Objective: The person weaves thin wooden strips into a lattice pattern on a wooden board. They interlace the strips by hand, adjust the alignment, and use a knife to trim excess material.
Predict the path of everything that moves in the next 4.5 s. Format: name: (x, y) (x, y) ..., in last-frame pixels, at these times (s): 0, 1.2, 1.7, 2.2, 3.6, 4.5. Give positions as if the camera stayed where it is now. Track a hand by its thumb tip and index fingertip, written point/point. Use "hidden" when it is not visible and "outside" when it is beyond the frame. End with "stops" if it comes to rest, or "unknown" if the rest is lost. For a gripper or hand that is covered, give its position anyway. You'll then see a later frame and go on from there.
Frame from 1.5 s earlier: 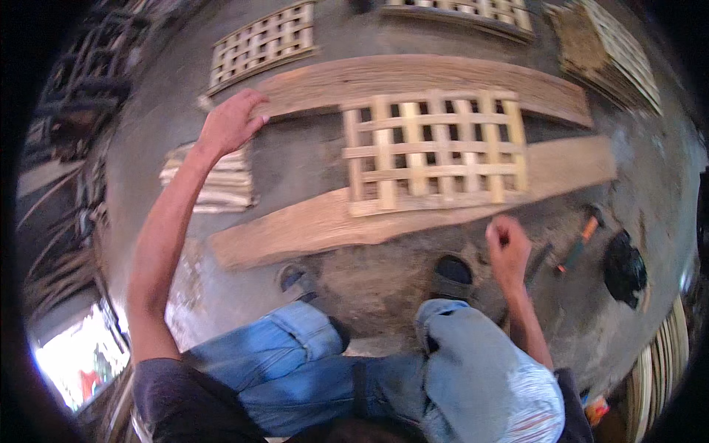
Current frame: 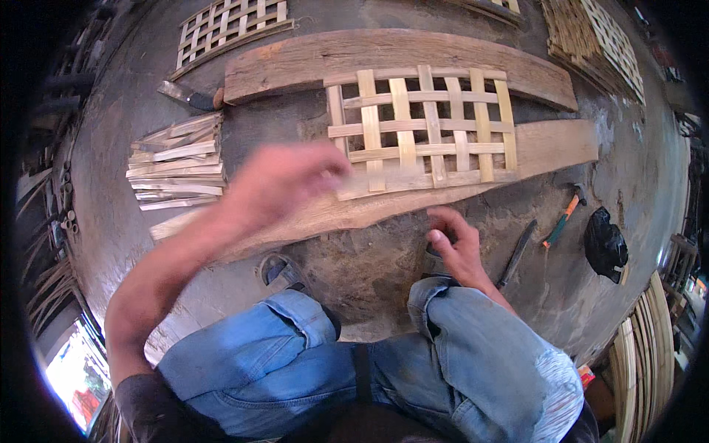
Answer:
dark brown bamboo strip: hidden (404, 193) (386, 200) (364, 260) (323, 215) (323, 215)
pale bamboo strip: hidden hidden hidden hidden (239, 132) (419, 167)
left hand: (334, 187)/(341, 170) (305, 150)/(303, 143) (233, 171)/(234, 165) (184, 158)/(184, 144) (271, 142)/(295, 120) (305, 136)/(312, 126)
right hand: (430, 232)/(430, 221) (502, 207)/(499, 217) (480, 241)/(476, 238) (469, 247)/(466, 246) (436, 214)/(431, 201) (538, 210)/(529, 210)

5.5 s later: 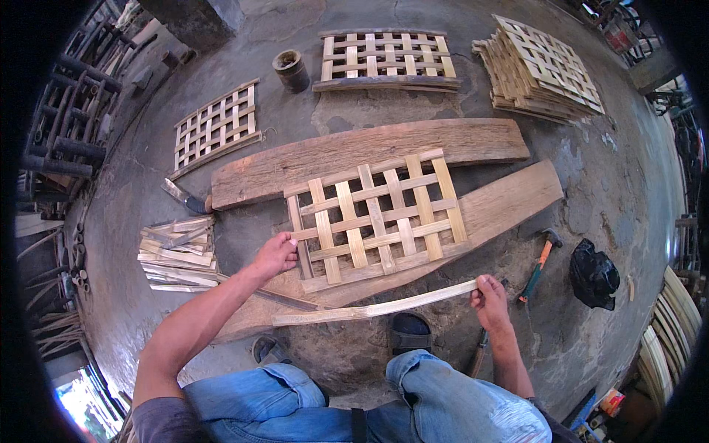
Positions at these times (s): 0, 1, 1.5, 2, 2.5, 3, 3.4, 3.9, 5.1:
pale bamboo strip: (374, 310) (395, 267) stops
left hand: (296, 240)/(300, 239) (297, 233)/(299, 227) (299, 238)/(300, 232) (301, 250)/(300, 240) (302, 287)/(302, 273) (306, 292)/(305, 279) (304, 291)/(303, 278) stops
right hand: (481, 277)/(477, 283) (488, 242)/(485, 240) (483, 238)/(483, 237) (481, 233)/(482, 228) (486, 233)/(484, 231) (486, 234)/(485, 232) (481, 235)/(481, 232) (482, 240)/(480, 222) (482, 237)/(478, 226)

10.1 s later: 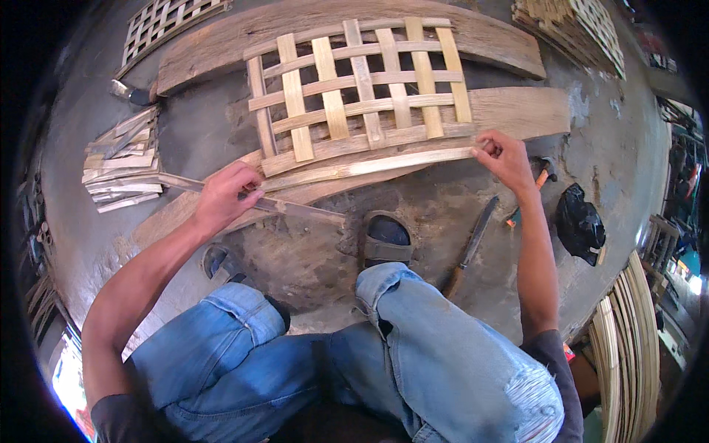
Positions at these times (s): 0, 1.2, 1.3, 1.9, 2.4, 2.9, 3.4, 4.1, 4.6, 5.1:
pale bamboo strip: (371, 166) (374, 161) (375, 159) (373, 160) (368, 150) (370, 150) (367, 150) (362, 149) (365, 152) hidden
left hand: (259, 193)/(257, 183) (265, 195)/(260, 183) (266, 196)/(261, 183) (269, 196)/(260, 181) (255, 181)/(249, 158) (253, 180)/(250, 158) (252, 165)/(252, 142) (247, 184)/(245, 176) (253, 178)/(250, 162) (253, 174)/(249, 158)
right hand: (477, 151)/(481, 142) (483, 117)/(483, 113) (486, 115)/(486, 112) (489, 124)/(487, 121) (476, 121)/(474, 117) (479, 120)/(477, 116) (485, 116)/(482, 114) (485, 115)/(483, 114) (478, 122)/(478, 119) (471, 128)/(472, 122)

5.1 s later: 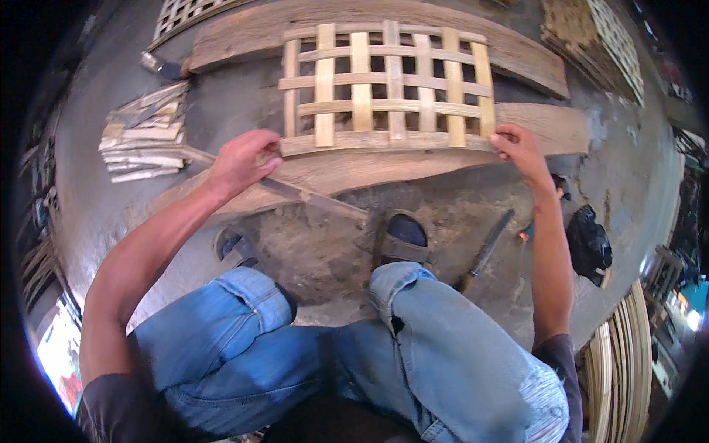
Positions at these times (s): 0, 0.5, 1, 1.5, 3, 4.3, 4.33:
right hand: (493, 138)/(494, 133) (490, 137)/(491, 131) (492, 138)/(493, 132) (492, 139)/(494, 133) (493, 155)/(498, 140) stops

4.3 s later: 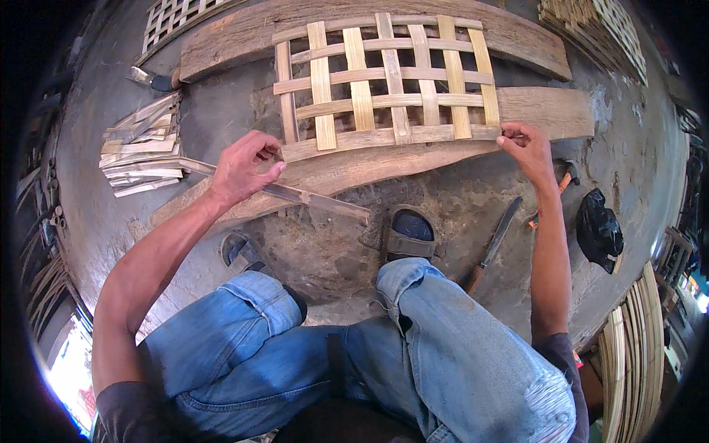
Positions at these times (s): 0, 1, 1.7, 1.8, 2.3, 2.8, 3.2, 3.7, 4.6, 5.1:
left hand: (279, 164)/(275, 147) (277, 163)/(272, 146) (254, 174)/(252, 145) (265, 172)/(263, 141) (271, 167)/(274, 145) (274, 161)/(276, 146) (278, 170)/(277, 143) (281, 169)/(280, 145) (278, 167)/(276, 145) (277, 161)/(282, 139)
right hand: (500, 140)/(502, 130) (508, 133)/(511, 128) (432, 174)/(435, 164) (484, 151)/(489, 143) (504, 139)/(506, 124) (504, 135)/(505, 125) (501, 136)/(500, 116) (503, 136)/(501, 124) stops

